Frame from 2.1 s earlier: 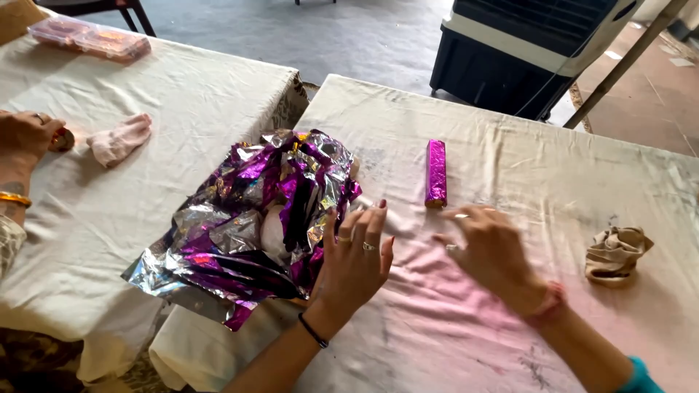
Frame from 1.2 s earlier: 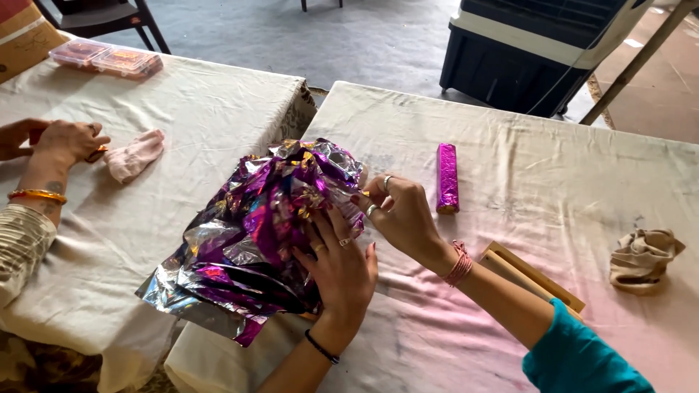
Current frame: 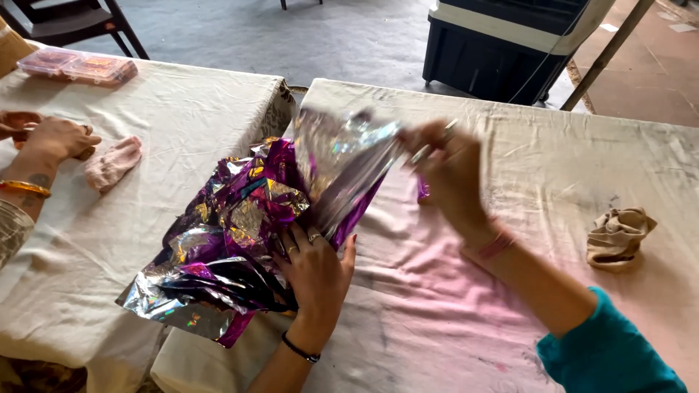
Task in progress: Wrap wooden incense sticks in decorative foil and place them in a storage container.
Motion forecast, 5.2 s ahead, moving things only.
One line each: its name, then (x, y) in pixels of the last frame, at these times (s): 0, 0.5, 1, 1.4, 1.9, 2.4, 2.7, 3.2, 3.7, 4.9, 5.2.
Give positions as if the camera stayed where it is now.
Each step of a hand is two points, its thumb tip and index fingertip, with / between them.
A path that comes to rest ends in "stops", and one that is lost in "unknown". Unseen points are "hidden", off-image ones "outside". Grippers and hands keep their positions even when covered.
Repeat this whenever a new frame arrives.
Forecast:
purple and silver foil sheet: (344, 169) (482, 187) (506, 308) (495, 315) (470, 304) (505, 283) stops
bundle of wooden sticks: (510, 272) (510, 272) (510, 272) (510, 272) (528, 301) (577, 236) (486, 287) (479, 288) (481, 286) (496, 276) (492, 286)
small foil scrap: hidden hidden (488, 224) (488, 224) (488, 224) (488, 224) (480, 220) (540, 247) hidden hidden hidden
left hand: (349, 238)/(307, 229) (367, 247)/(323, 222) (481, 335)/(492, 314) (490, 336)/(491, 306) (449, 341)/(427, 296) (481, 340)/(479, 300) (436, 237)/(439, 216) (467, 235)/(472, 230) (328, 339)/(344, 316) (439, 217)/(431, 202) (465, 285)/(477, 251)
right hand: (428, 144)/(412, 151) (598, 188)/(595, 182) (540, 269)/(539, 263) (553, 270)/(534, 269) (519, 312)/(508, 272) (572, 273)/(586, 242) (503, 322)/(509, 277) (493, 328)/(499, 279) (493, 326)/(499, 278) (513, 304)/(522, 278) (510, 315)/(507, 278)

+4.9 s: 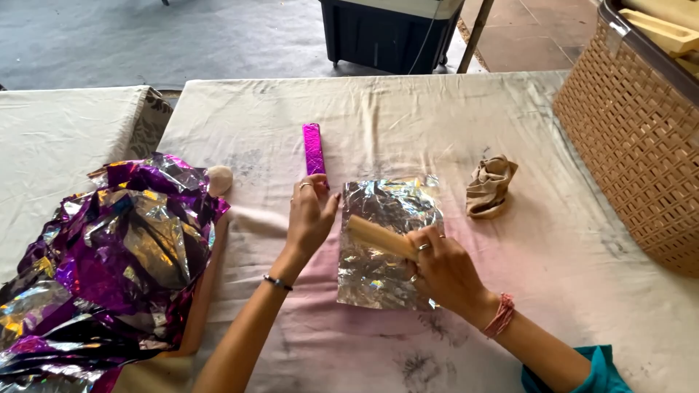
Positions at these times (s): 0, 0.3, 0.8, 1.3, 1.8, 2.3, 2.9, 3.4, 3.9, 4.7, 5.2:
bundle of wooden sticks: (391, 240) (389, 250) (387, 247) (392, 247) (395, 249) (395, 248) (397, 254) (393, 258) stops
left hand: (336, 196)/(326, 183) (365, 256)/(368, 221) (359, 257)/(360, 230) (362, 258)/(361, 229) (355, 257)/(362, 232) (357, 256)/(363, 232) (359, 263)/(365, 244) (358, 267)/(362, 248) (360, 273)/(365, 248) stops
right hand: (411, 261)/(413, 236) (412, 272)/(402, 238) (418, 263)/(406, 230) (427, 261)/(416, 230) (432, 262)/(421, 237) (432, 259)/(418, 236) (433, 269)/(426, 250) (426, 274)/(425, 255) (425, 273)/(429, 259) (422, 277)/(413, 252) (421, 275)/(411, 252)

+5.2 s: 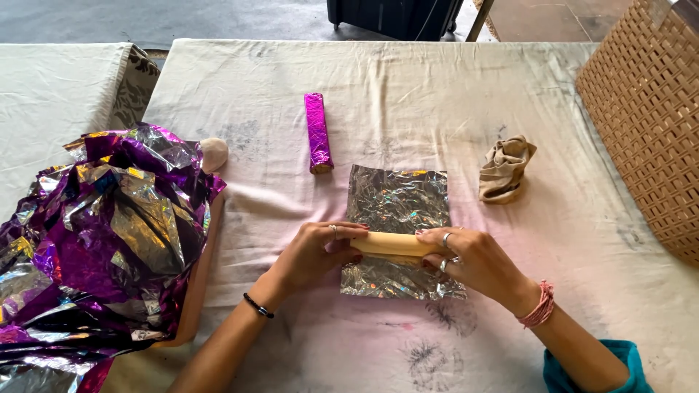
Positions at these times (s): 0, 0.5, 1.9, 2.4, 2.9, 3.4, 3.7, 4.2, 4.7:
purple and silver foil sheet: (400, 230) (400, 230) (397, 215) (399, 216) (399, 217) (399, 215) (403, 218) (404, 212) (406, 213)
left hand: (360, 257)/(369, 230) (392, 309)/(394, 282) (378, 231)/(375, 222) (377, 228)/(350, 184) (369, 223)/(348, 180) (370, 222)/(351, 181) (373, 224)/(357, 184) (372, 221)/(373, 207) (386, 255)/(386, 225)
right hand: (429, 261)/(419, 236) (430, 258)/(420, 235) (432, 243)/(428, 237) (439, 233)/(439, 229) (450, 232)/(447, 224) (459, 248)/(449, 226) (444, 231)/(445, 216) (416, 255)/(410, 229) (420, 254)/(413, 231)

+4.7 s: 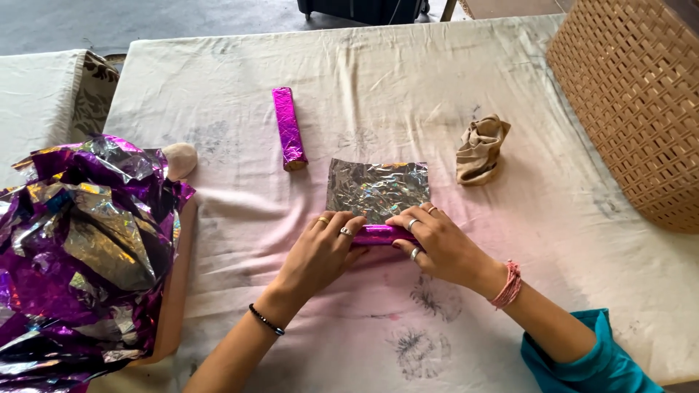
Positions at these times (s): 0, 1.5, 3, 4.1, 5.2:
left hand: (364, 249)/(361, 219) (364, 234)/(359, 208) (355, 217)/(352, 195) (348, 215)/(340, 186) (353, 219)/(334, 182)
right hand: (398, 245)/(389, 223) (399, 235)/(396, 208) (395, 222)/(394, 189) (411, 203)/(401, 179) (406, 223)/(397, 207)

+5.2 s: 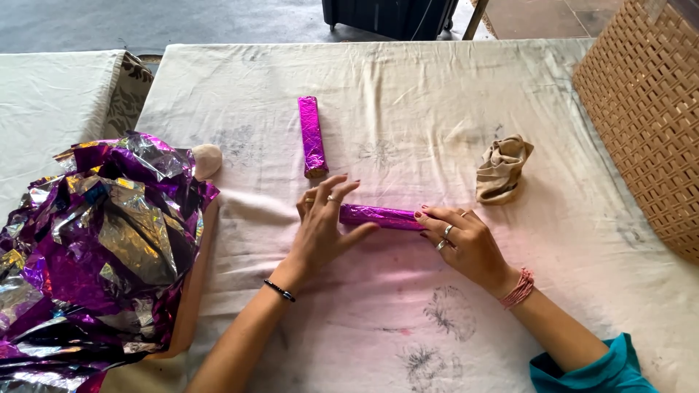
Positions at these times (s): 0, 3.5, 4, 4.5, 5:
purple and silver foil sheet: (388, 218) (401, 229) (400, 229) (403, 232) (333, 144)
clear plastic box with hinged lid: hidden hidden (466, 198) (417, 240) (460, 162)
left hand: (373, 227)/(357, 190) (382, 243)/(385, 216) (381, 243)/(382, 222) (372, 241)/(385, 221) (323, 178)/(313, 155)
right hand: (425, 234)/(417, 218) outside (538, 199)/(535, 166) (465, 258)/(456, 232) (485, 233)/(471, 223)

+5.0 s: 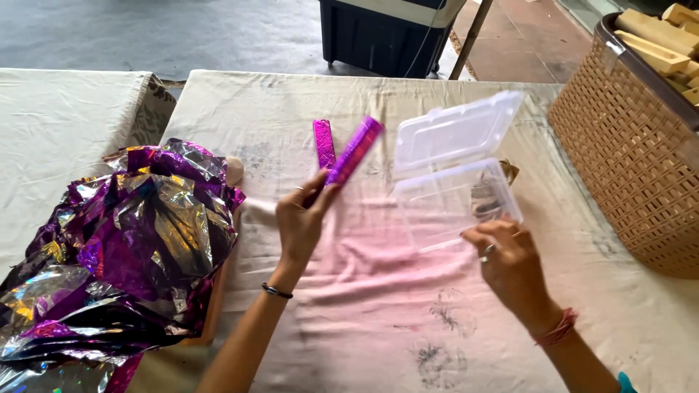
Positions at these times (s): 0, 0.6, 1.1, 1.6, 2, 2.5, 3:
purple and silver foil sheet: (347, 162) (396, 196) (396, 222) (394, 219) (382, 224) (384, 222) (393, 214)
clear plastic box with hinged lid: (457, 180) (385, 210) (380, 203) (380, 203) (377, 203) (388, 208) (387, 203)
left hand: (337, 190)/(329, 170) (372, 215)/(368, 195) (390, 230)/(385, 217) (388, 229)/(379, 221) (375, 234)/(323, 199) (363, 256)/(331, 197) (368, 232)/(335, 188)
right hand: (479, 242)/(467, 233) (409, 263)/(407, 254) (417, 232)/(410, 208) (408, 222)/(397, 206) (404, 225)/(395, 208) (406, 223)/(402, 210) (421, 218)/(417, 195)

